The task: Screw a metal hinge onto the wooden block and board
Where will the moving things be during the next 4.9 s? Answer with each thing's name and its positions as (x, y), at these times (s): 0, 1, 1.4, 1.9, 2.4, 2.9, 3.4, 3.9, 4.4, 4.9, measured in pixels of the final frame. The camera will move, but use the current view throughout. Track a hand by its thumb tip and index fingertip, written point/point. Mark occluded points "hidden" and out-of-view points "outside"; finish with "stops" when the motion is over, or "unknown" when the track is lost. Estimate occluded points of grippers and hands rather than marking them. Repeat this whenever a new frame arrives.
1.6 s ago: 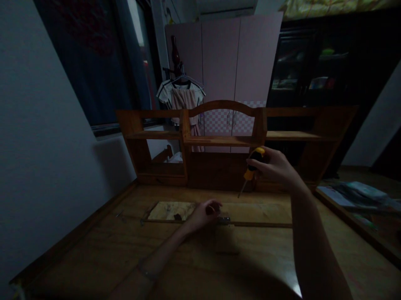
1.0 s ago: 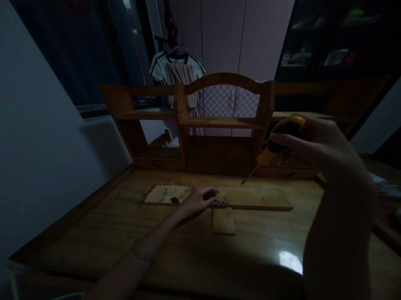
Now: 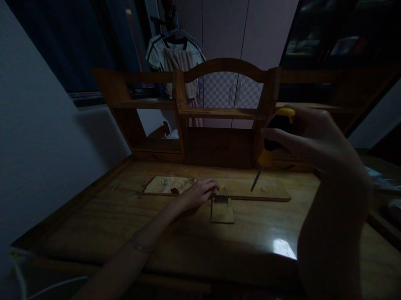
yellow and black screwdriver: (269, 150) (276, 150) (278, 149) (278, 149) (274, 155) (249, 177) (235, 185) (237, 180) (235, 183) (236, 184)
left hand: (212, 191)/(220, 192) (217, 195)/(218, 196) (219, 197)/(218, 199) (219, 200)/(219, 199) (222, 209)/(220, 207) (216, 189)/(214, 188) (204, 171)/(201, 171) (211, 179)/(211, 177) (214, 188)/(214, 184) (215, 189)/(214, 187)
right hand: (266, 132)/(266, 127) (275, 129)/(282, 131) (278, 129)/(282, 129) (278, 129)/(284, 130) (260, 142)/(259, 143) (223, 195)/(227, 186) (214, 211)/(215, 200) (222, 199)/(222, 191) stops

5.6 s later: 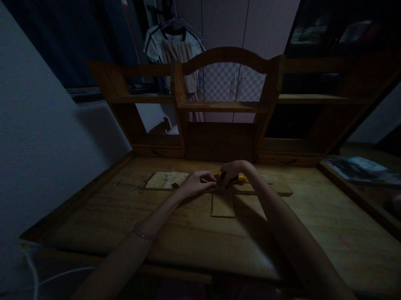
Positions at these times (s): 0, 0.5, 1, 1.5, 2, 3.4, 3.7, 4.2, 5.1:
yellow and black screwdriver: (240, 178) (243, 168) (255, 153) (227, 156) (223, 161) (221, 152) (220, 152) (220, 151) (221, 157)
right hand: (223, 191)/(225, 186) (221, 167)/(224, 167) (247, 128)/(250, 128) (220, 146)/(227, 139) (215, 152)/(222, 144) (221, 143)/(215, 129) (218, 142)/(212, 128) (223, 138)/(216, 128) (218, 140)/(221, 143)

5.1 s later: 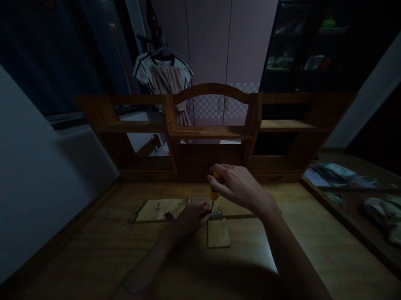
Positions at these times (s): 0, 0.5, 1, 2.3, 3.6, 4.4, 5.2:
right hand: (210, 178)/(213, 177) (206, 177)/(217, 176) (209, 178)/(204, 164) (220, 172)/(212, 168) (212, 174)/(216, 173) (211, 175)/(211, 170) (212, 175)/(213, 169)

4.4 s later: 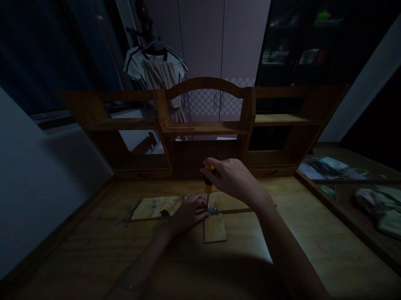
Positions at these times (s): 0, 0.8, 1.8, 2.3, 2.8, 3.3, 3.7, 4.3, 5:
right hand: (204, 171)/(204, 165) (205, 171)/(207, 164) (206, 171)/(207, 165) (209, 174)/(206, 165) stops

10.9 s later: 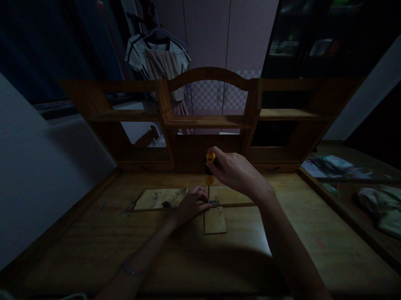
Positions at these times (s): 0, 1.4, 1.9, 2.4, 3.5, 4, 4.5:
right hand: (211, 164)/(209, 156) (211, 165)/(209, 156) (210, 165)/(209, 157) (210, 165)/(209, 157) (211, 164)/(207, 156) (212, 162)/(207, 160) (208, 163)/(199, 156)

